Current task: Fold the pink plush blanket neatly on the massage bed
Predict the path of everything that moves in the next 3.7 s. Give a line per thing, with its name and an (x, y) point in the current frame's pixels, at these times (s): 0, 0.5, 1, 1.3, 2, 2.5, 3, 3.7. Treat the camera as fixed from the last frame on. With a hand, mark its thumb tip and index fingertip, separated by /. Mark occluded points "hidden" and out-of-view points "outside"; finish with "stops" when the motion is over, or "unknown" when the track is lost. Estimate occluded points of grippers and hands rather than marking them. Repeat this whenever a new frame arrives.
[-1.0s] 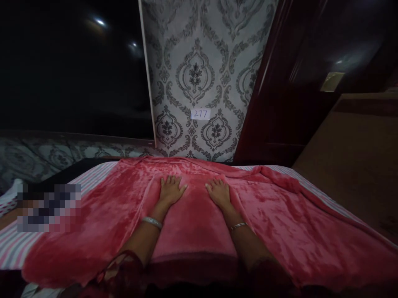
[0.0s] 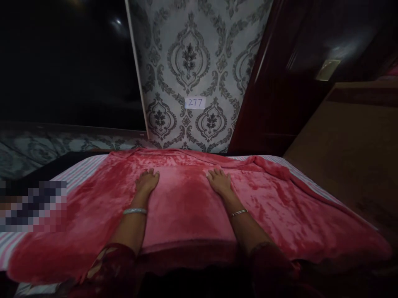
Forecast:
left hand: (157, 172)/(152, 170) (157, 170)/(152, 168) (184, 210)/(185, 189) (190, 228)/(192, 206) (140, 232)/(144, 212) (136, 239)/(139, 216) (131, 235)/(134, 217) (126, 245)/(134, 224)
right hand: (207, 174)/(208, 170) (213, 174)/(212, 171) (208, 206)/(208, 191) (206, 218)/(205, 201) (236, 225)/(233, 209) (234, 236)/(236, 212) (243, 237)/(235, 212) (252, 244)/(240, 217)

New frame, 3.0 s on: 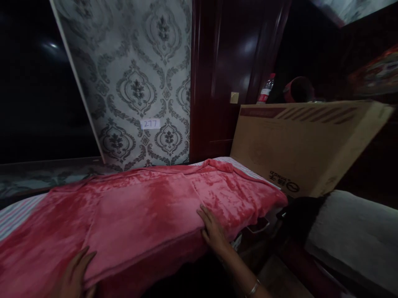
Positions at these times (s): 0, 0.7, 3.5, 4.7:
folded pink plush blanket: (148, 217) (152, 221) (354, 224) outside
left hand: (91, 277)/(95, 254) (85, 283)/(94, 256) (277, 155)/(267, 147) (360, 172)/(352, 168)
right hand: (207, 231)/(197, 211) (213, 232)/(201, 214) outside outside

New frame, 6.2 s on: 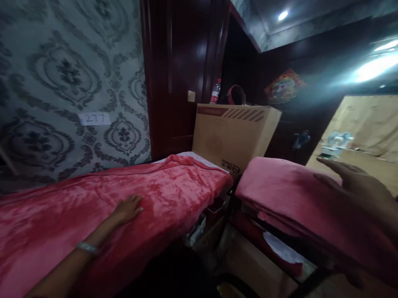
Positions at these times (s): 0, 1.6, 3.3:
left hand: (146, 203)/(146, 195) (86, 220)/(78, 212) (131, 197)/(131, 190)
right hand: (316, 175)/(310, 161) (177, 202)/(176, 193) unknown

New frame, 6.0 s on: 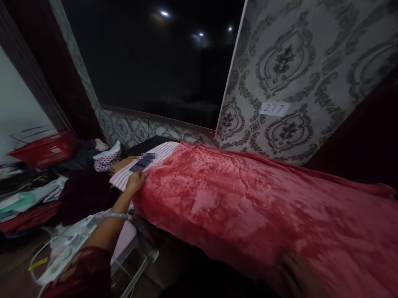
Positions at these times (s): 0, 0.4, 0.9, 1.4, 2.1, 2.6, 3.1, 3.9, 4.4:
large coral-pink plush blanket: (246, 211) (250, 216) (252, 210) (254, 208) (245, 202) (272, 195) (268, 190) (271, 189) (275, 192)
right hand: (284, 268)/(279, 261) (287, 262)/(286, 267) unknown

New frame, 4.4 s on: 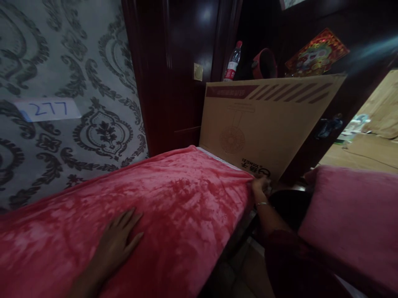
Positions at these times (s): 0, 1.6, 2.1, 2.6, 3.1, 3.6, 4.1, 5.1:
large coral-pink plush blanket: (131, 223) (131, 216) (132, 221) (136, 220) (127, 253) stops
right hand: (244, 171)/(249, 169) (190, 146)/(190, 144) (189, 156)/(188, 152) (215, 161)/(216, 163) (214, 162)/(215, 162) unknown

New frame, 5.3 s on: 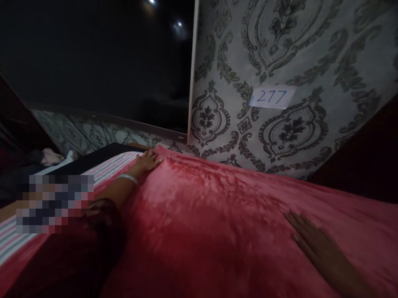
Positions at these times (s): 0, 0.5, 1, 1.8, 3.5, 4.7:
left hand: (161, 162)/(158, 157) (170, 185)/(170, 176) (167, 214)/(165, 195) outside/(162, 263) (243, 294)/(242, 253) outside/(265, 263)
right hand: (294, 239)/(285, 218) (289, 235)/(283, 217) outside outside outside/(363, 281) unknown

